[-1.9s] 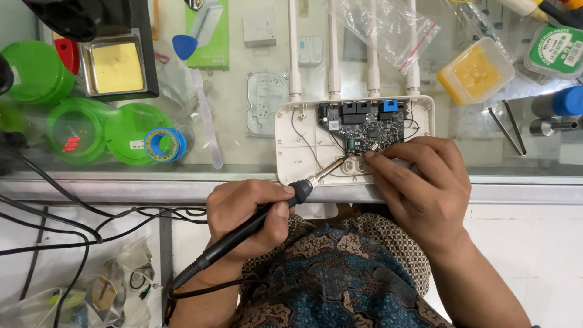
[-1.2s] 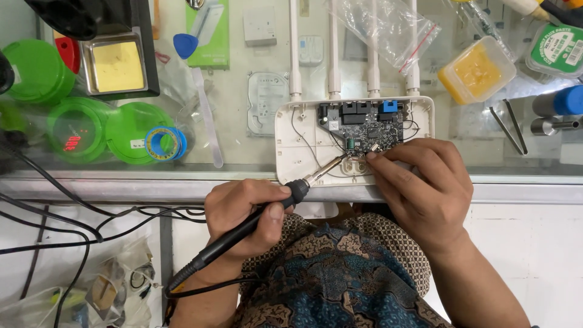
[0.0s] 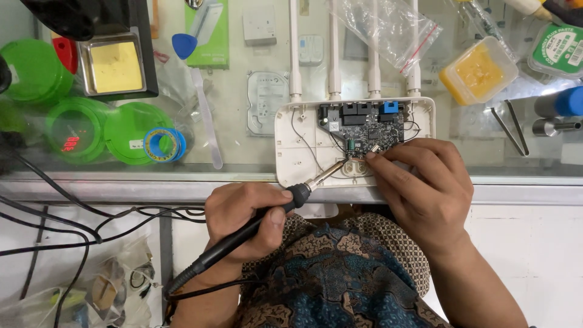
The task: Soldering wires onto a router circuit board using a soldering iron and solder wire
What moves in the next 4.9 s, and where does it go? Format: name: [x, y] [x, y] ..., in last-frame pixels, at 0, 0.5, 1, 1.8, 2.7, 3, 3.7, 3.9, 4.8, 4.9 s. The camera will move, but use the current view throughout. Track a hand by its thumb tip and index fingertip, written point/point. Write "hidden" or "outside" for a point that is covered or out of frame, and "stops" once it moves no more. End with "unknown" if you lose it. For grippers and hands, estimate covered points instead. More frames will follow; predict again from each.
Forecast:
right hand: [374, 161]/[371, 157] [367, 165]/[381, 142] [385, 163]/[390, 160] [378, 173]/[387, 174] [371, 187]/[378, 179] [373, 179]/[379, 176] [368, 182]/[376, 176] [369, 183]/[375, 177] [370, 190]/[375, 180] [370, 191]/[377, 177]

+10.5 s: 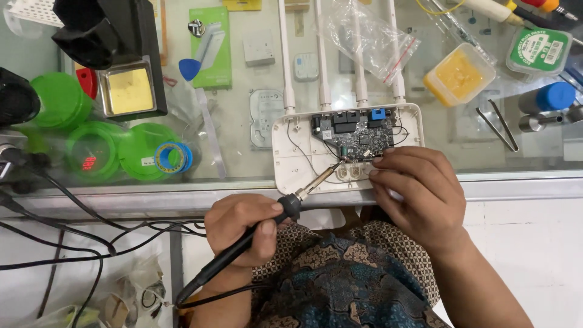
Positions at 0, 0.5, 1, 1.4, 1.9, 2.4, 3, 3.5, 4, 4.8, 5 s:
black-handled soldering iron: [257, 232] [267, 235] [269, 233] [269, 235] [269, 234] [267, 234] [269, 233] [269, 233] [269, 232] [260, 230] [261, 231]
left hand: [269, 218]/[278, 210] [282, 223]/[291, 211] [285, 224]/[294, 210] [283, 227]/[290, 216] [282, 225]/[291, 214] [279, 226]/[290, 214] [280, 225]/[290, 214] [280, 226]/[290, 214] [281, 225]/[291, 213] [271, 224]/[282, 213] [273, 224]/[284, 214]
right hand: [372, 180]/[374, 175] [380, 168]/[382, 165] [375, 169]/[380, 164] [376, 163]/[379, 161] [373, 160]/[376, 158] [371, 158]/[374, 156] [372, 157]/[375, 157] [373, 156]/[376, 156] [373, 158]/[376, 156] [367, 184]/[371, 179] [368, 185]/[370, 179]

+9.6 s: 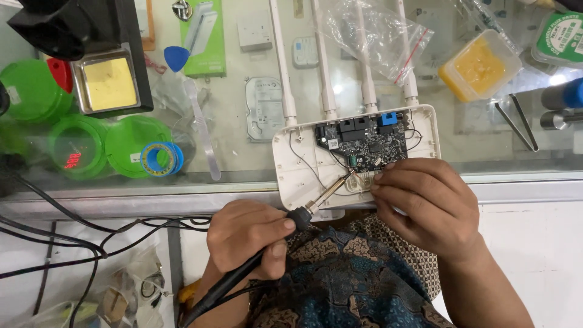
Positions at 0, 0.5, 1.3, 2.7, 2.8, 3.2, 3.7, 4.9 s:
right hand: [374, 195]/[378, 192] [373, 196]/[375, 192] [373, 198]/[375, 194] [365, 227]/[384, 187] [364, 227]/[383, 190] [360, 210]/[374, 194] [361, 204]/[382, 189] [387, 199]/[392, 193]

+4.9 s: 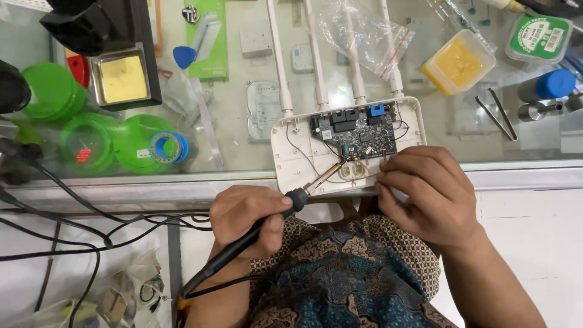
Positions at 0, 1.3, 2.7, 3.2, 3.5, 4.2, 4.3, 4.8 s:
black-handled soldering iron: [261, 227] [273, 226] stops
left hand: [275, 216]/[287, 205] [288, 213]/[299, 203] [287, 213]/[299, 206] [289, 215]/[301, 205] [292, 217]/[304, 207] [294, 219]/[306, 208] [289, 220]/[301, 206] [289, 217]/[303, 206]
right hand: [377, 183]/[383, 178] [374, 183]/[380, 178] [377, 178]/[383, 175] [380, 171]/[385, 169] [374, 173]/[382, 170] [376, 168]/[383, 167] [378, 170]/[384, 167] [375, 173]/[382, 172]

